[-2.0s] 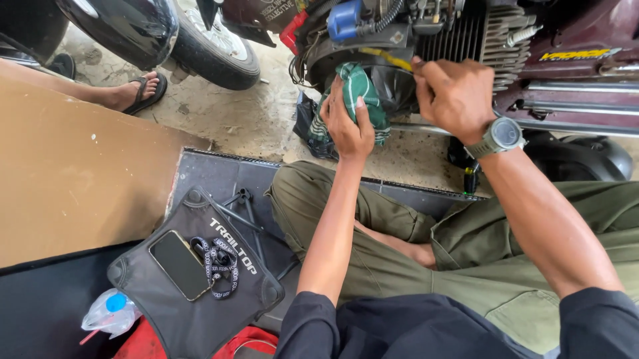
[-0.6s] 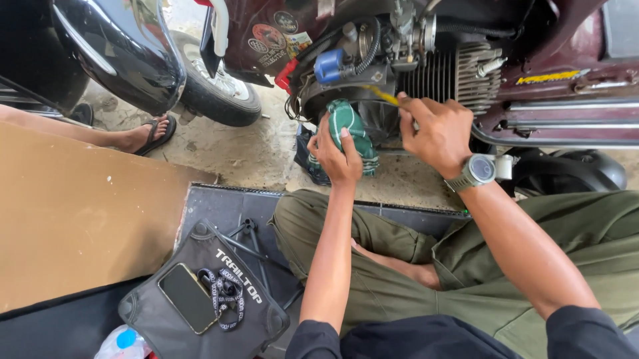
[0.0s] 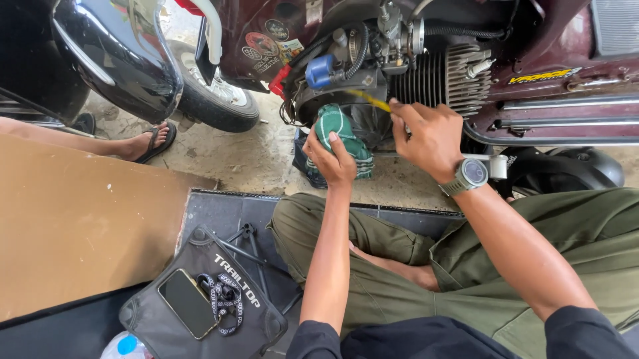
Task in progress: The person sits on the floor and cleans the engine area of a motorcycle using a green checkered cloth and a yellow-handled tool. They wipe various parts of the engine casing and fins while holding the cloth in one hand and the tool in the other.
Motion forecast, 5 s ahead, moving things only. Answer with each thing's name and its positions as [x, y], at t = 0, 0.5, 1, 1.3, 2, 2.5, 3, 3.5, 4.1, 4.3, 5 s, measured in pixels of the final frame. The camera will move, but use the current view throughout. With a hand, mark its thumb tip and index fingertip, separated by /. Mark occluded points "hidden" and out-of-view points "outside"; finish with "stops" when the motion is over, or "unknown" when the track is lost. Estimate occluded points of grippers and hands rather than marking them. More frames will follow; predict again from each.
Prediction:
yellow-handled brush: [387, 108] [381, 107] [378, 102] [377, 99] [373, 102] [391, 103] [390, 103] [385, 103] [385, 103] [380, 107] [454, 142]
left hand: [331, 135]/[319, 124] [331, 135]/[319, 124] [331, 134]/[321, 123] [331, 133]/[321, 123] [332, 133]/[321, 122] [332, 132]/[322, 122] [332, 132]/[321, 121] [331, 133]/[320, 122] [331, 132]/[321, 121] [328, 130]/[318, 120] [349, 120]/[340, 107]
right hand: [399, 114]/[390, 109] [393, 110]/[387, 106] [388, 108]/[384, 106] [384, 106]/[383, 106] [385, 108]/[380, 104] [396, 108]/[391, 105] [394, 109]/[389, 105] [391, 106]/[386, 103] [391, 106]/[388, 106] [395, 111]/[391, 113] [468, 153]/[464, 142]

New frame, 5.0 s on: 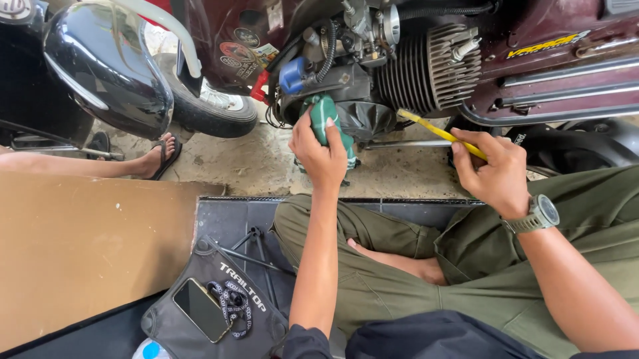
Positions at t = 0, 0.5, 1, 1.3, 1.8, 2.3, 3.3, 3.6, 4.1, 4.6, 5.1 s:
green checkered cloth: [329, 128] [329, 123] [334, 119] [333, 118] [335, 128] [335, 126] [321, 134] [319, 135] [317, 150] [302, 152] [302, 166]
yellow-handled brush: [443, 134] [436, 139] [434, 139] [439, 135] [442, 136] [434, 135] [448, 133] [444, 137] [451, 136] [414, 112] [395, 90]
left hand: [329, 122]/[320, 110] [354, 115]/[339, 90] [357, 115]/[335, 95] [345, 119]/[339, 98] [348, 115]/[333, 85] [337, 121]/[334, 95] [308, 139]/[295, 118] [301, 137]/[289, 124] [298, 159]/[283, 149] [286, 156]/[271, 159] [289, 184]/[277, 183]
right hand: [458, 144]/[454, 132] [450, 149]/[447, 138] [448, 150]/[442, 140] [453, 148]/[448, 136] [457, 148]/[451, 137] [448, 146]/[441, 136] [462, 145]/[454, 134] [460, 147]/[450, 136] [466, 145]/[457, 134] [429, 121]/[421, 115] [407, 86]/[405, 85]

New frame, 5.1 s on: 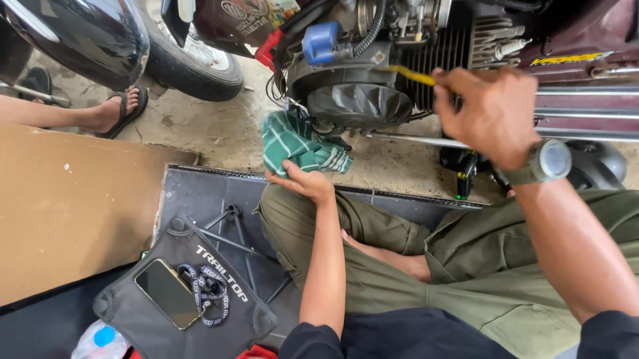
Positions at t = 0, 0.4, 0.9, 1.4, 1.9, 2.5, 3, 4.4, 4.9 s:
green checkered cloth: [299, 147] [268, 163] [271, 149] [329, 142] [331, 140] [332, 139] [333, 139] [325, 147] [296, 156]
yellow-handled brush: [427, 80] [442, 83] [429, 81] [394, 100] [413, 100] [424, 93] [432, 71] [422, 92] [418, 100]
left hand: [283, 166]/[268, 162] [246, 194]/[231, 202] [260, 164]/[236, 166] [312, 156]/[300, 147] [314, 158]/[302, 156] [319, 155]/[304, 152] [317, 155]/[301, 153] [305, 162]/[290, 161] [283, 180]/[269, 181]
right hand: [442, 78]/[439, 76] [459, 87]/[459, 83] [440, 89]/[438, 84] [411, 106]/[410, 99] [432, 110]/[430, 104] [439, 102]/[437, 94] [447, 76]/[458, 104] [439, 99]/[444, 102] [430, 109]/[426, 97]

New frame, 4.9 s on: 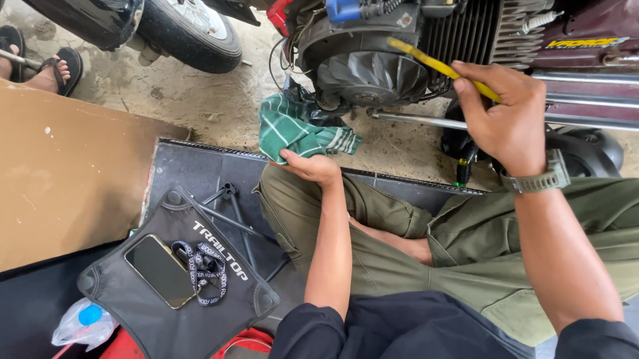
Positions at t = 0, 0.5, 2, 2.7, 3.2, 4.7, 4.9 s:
green checkered cloth: [300, 131] [290, 134] [299, 131] [298, 123] [311, 122] [338, 133] [329, 124]
yellow-handled brush: [443, 68] [404, 52] [372, 59] [411, 58] [517, 116] [404, 127] [402, 118]
left hand: [286, 155]/[269, 157] [275, 162]/[259, 159] [277, 146]/[263, 148] [276, 140]/[266, 144] [284, 132]/[281, 125] [303, 124]/[301, 114] [290, 115]/[291, 109]
right hand: [456, 78]/[453, 65] [416, 60]/[411, 52] [381, 59]/[379, 63] [425, 69]/[422, 59] [529, 133]/[531, 118] [414, 144]/[404, 140] [408, 133]/[395, 135]

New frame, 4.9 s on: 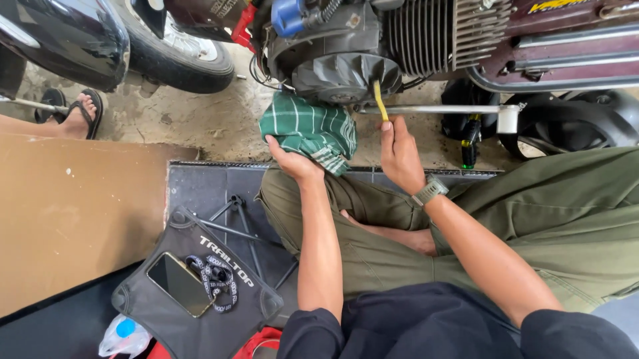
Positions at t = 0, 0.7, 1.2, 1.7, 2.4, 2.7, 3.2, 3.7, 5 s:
yellow-handled brush: [383, 113] [384, 126] [380, 112] [376, 96] [380, 107] [378, 102] [380, 93] [380, 101] [383, 93]
left hand: [270, 128]/[275, 121] [274, 122]/[282, 117] [268, 130]/[275, 123] [272, 129]/[280, 117] [274, 125]/[282, 112] [280, 119]/[288, 109] [289, 120]/[297, 109] [292, 120]/[302, 109] [299, 124]/[310, 110]
right hand: [391, 127]/[380, 130] [391, 135]/[382, 144] [386, 121]/[375, 130] [381, 111]/[374, 123] [383, 113]/[377, 129] [382, 112]/[373, 126] [384, 106]/[377, 121] [383, 109]/[377, 124] [385, 105]/[371, 122]

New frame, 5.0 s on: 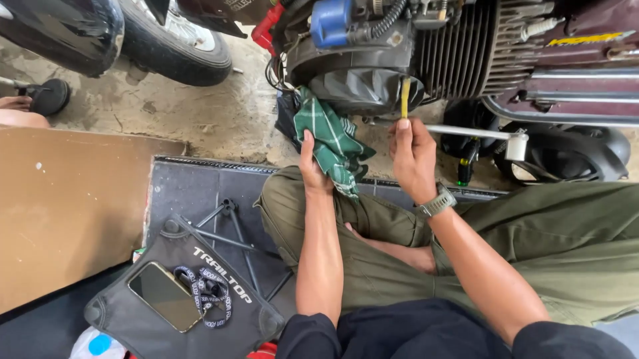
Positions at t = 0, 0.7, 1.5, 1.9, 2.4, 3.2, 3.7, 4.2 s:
green checkered cloth: [332, 140] [315, 144] [315, 144] [311, 148] [295, 155] [329, 139] stops
yellow-handled brush: [404, 112] [414, 135] [392, 137] [406, 120] [376, 133] [365, 113] [367, 111] [356, 104]
left hand: [309, 133]/[320, 118] [291, 137]/[301, 120] [289, 142]/[291, 130] [277, 158]/[280, 140] [262, 172]/[266, 151] [302, 139]/[315, 121] [304, 133]/[320, 120] [308, 132]/[325, 120]
right hand: [407, 124]/[388, 139] [416, 143]/[396, 155] [402, 131]/[380, 143] [409, 126]/[389, 139] [386, 142]/[384, 124] [372, 128]/[369, 124] [374, 129]/[372, 126] [367, 124]/[363, 123]

